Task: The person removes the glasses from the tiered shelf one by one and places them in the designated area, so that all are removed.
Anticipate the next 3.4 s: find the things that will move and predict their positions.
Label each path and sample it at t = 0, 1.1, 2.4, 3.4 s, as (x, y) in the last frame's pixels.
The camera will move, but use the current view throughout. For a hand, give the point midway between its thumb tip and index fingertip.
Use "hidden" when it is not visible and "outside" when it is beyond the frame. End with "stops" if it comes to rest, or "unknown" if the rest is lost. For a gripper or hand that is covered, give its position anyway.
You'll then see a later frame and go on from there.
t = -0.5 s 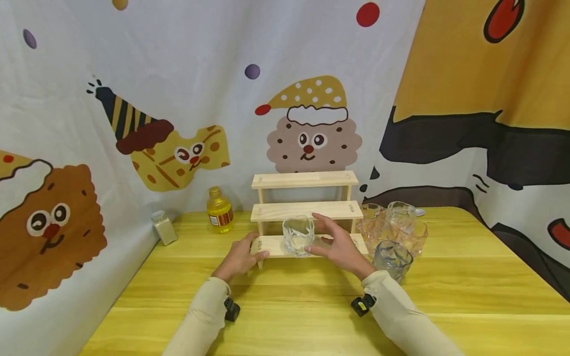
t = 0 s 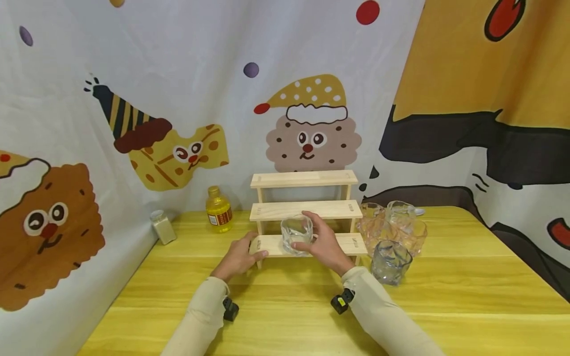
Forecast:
clear drinking glass: (297, 234) (314, 244) (420, 245) (435, 261)
right hand: (298, 227) (314, 237) (421, 235) (437, 251)

